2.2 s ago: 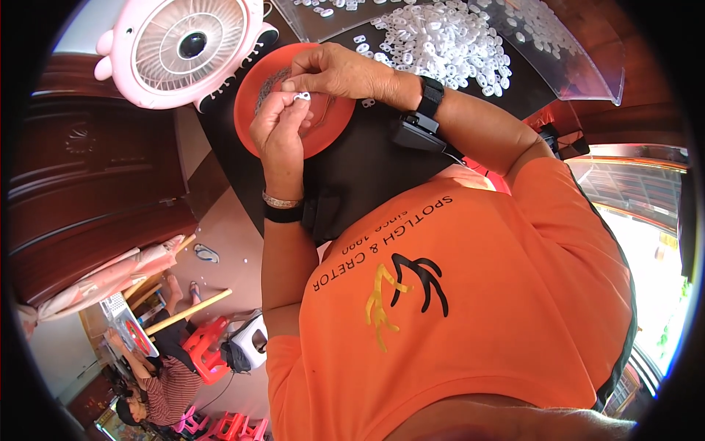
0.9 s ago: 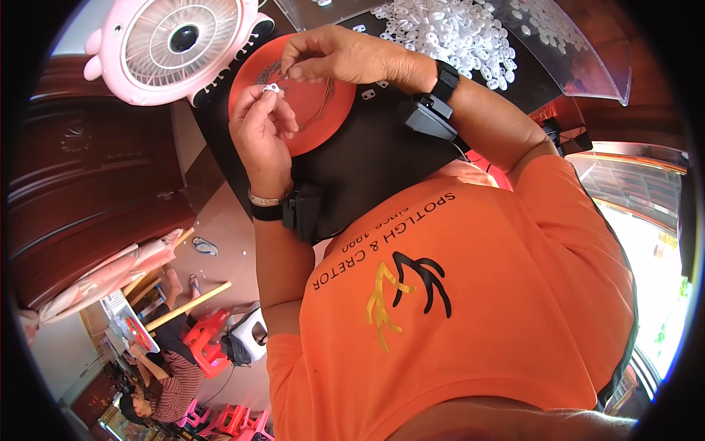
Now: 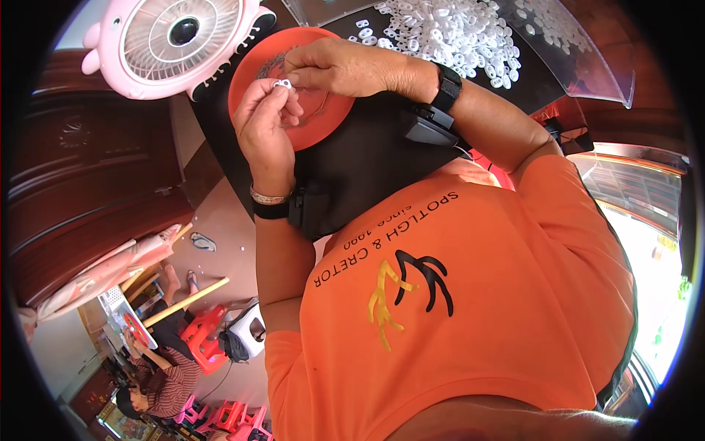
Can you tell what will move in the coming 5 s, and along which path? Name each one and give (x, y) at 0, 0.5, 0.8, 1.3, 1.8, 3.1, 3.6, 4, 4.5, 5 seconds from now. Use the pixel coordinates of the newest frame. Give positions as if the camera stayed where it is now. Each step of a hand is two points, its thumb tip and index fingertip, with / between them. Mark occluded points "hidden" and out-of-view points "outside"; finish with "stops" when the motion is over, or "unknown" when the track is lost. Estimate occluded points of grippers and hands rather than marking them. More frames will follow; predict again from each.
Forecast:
small white plastic two-hole piece: (283, 84) (273, 86) (285, 84) (293, 89) (298, 89) (305, 91) (300, 88) (297, 87) (297, 92) (286, 87)
thin metal pin: (280, 76) (279, 77) (284, 79) (294, 82) (298, 83) (305, 86) (302, 81) (297, 82) (292, 80) (286, 79)
left hand: (278, 87)/(288, 88) (268, 87)/(279, 89) (287, 85)/(293, 92) (293, 91)/(295, 103) (298, 92)/(299, 103) (305, 95)/(304, 107) (300, 90)/(303, 100) (298, 88)/(299, 103) (297, 93)/(299, 105) (284, 89)/(290, 100)
right hand: (289, 81)/(292, 84) (294, 73)/(293, 70) (298, 79)/(298, 78) (299, 80)/(304, 80) (301, 81)/(308, 79) (309, 85)/(314, 85) (300, 65)/(305, 68) (300, 83)/(304, 81) (300, 74)/(307, 71) (366, 29)/(360, 22)

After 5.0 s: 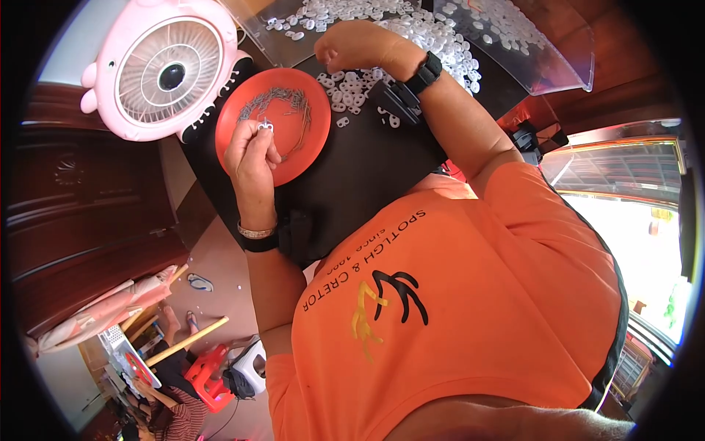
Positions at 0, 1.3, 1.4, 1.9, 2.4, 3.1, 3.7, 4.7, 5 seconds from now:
small white plastic two-hole piece: (266, 127) (275, 125) (267, 125) (269, 128) (270, 127) (268, 128) (269, 130) (262, 128) outside
small white plastic oval cap: hidden (264, 115) (262, 114) (264, 110) (262, 113) (260, 121) (264, 123) (263, 126) outside
left hand: (264, 129)/(270, 139) (269, 126)/(281, 127) (262, 127)/(274, 126) (264, 128)/(271, 137) (267, 128)/(272, 138) (265, 128)/(272, 138) (255, 126)/(272, 127) (248, 131)/(267, 131) (243, 130)/(263, 133)
right hand: (334, 65)/(329, 58) (267, 110)/(258, 109) (268, 110)/(261, 109) (266, 106)/(260, 108) (267, 111)/(260, 111) (272, 124)/(262, 116) (279, 143)/(259, 126) (269, 140)/(266, 126) outside

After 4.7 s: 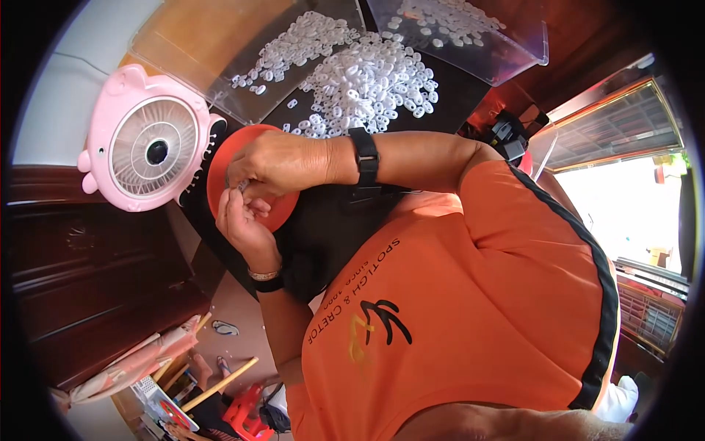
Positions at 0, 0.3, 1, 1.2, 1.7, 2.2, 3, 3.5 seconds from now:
small white plastic two-hole piece: (242, 186) (274, 56) hidden hidden hidden hidden hidden hidden
small white plastic oval cap: (243, 184) (274, 55) hidden hidden hidden hidden hidden hidden
small white plastic two-hole piece: hidden hidden hidden hidden (249, 127) (236, 183) (231, 184) (236, 183)
right hand: (251, 196)/(245, 184) (242, 70)/(238, 48) (295, 99)/(292, 95) (296, 99)/(294, 93) (256, 124)/(253, 122) (239, 181)/(239, 176) (250, 166)/(246, 159) (267, 160)/(263, 156)

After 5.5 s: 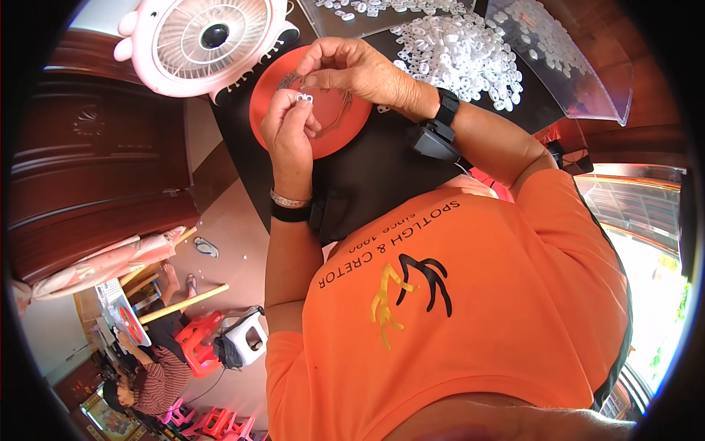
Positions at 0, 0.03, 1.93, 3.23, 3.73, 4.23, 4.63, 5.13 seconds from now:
small white plastic two-hole piece: (305, 98) (305, 99) (321, 102) (314, 98) (311, 97) (266, 98) (265, 97) (279, 96)
thin metal pin: (302, 88) (303, 88) hidden (315, 92) (288, 91) (263, 92) (263, 91) (277, 89)
left hand: (304, 99)/(309, 108) (305, 99)/(309, 109) (320, 104)/(323, 110) (316, 100)/(319, 108) (313, 98)/(317, 108) (267, 100)/(275, 101) (263, 100)/(272, 103) (275, 98)/(285, 102)

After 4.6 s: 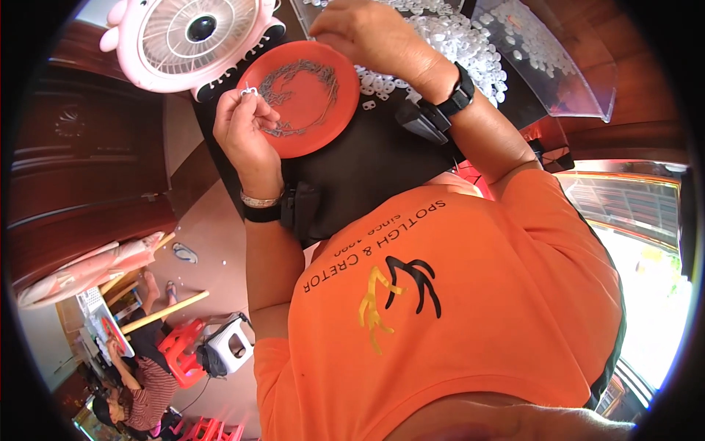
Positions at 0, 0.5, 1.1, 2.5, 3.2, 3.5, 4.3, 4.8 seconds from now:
small white plastic two-hole piece: (249, 92) (263, 90) (288, 91) (299, 95) (300, 96) (300, 97) (297, 93) (303, 97)
thin metal pin: (247, 85) (262, 83) (287, 83) (300, 87) (301, 90) (301, 90) hidden hidden
small white plastic oval cap: hidden (369, 78) (318, 63) (303, 78) (303, 80) (303, 80) (294, 86) (300, 91)
left hand: (247, 94)/(255, 98) (259, 93)/(269, 96) (283, 92)/(295, 97) (295, 96)/(303, 102) (297, 97)/(304, 106) (298, 97)/(301, 107) (291, 95)/(302, 102) (290, 92)/(306, 97)
right hand: (324, 41)/(318, 32) (372, 80)/(366, 72) (323, 62)/(312, 60) (307, 72)/(300, 74) (308, 76)/(299, 75) (308, 75)/(298, 74) (308, 100)/(292, 85) (305, 110)/(291, 87)

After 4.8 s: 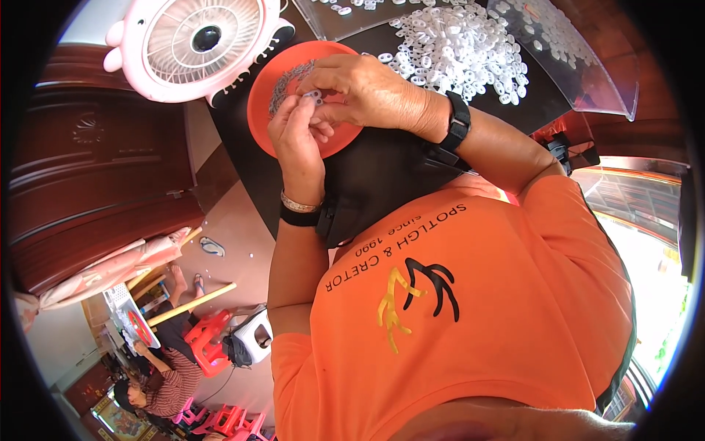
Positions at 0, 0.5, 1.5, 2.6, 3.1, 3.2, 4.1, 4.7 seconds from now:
small white plastic two-hole piece: hidden hidden hidden (345, 43) (278, 95) stops
left hand: (303, 96)/(320, 100) (298, 100)/(317, 109) (287, 98)/(306, 103) (283, 91)/(300, 94) (282, 97)/(298, 95) (278, 95)/(294, 98) (268, 96)/(290, 101) (272, 92)/(287, 102)
right hand: (320, 114)/(303, 91) (317, 114)/(308, 98) outside (357, 51)/(351, 44) (284, 93)/(281, 92) (287, 92)/(281, 91) (289, 99)/(280, 92) (318, 33)/(313, 24)

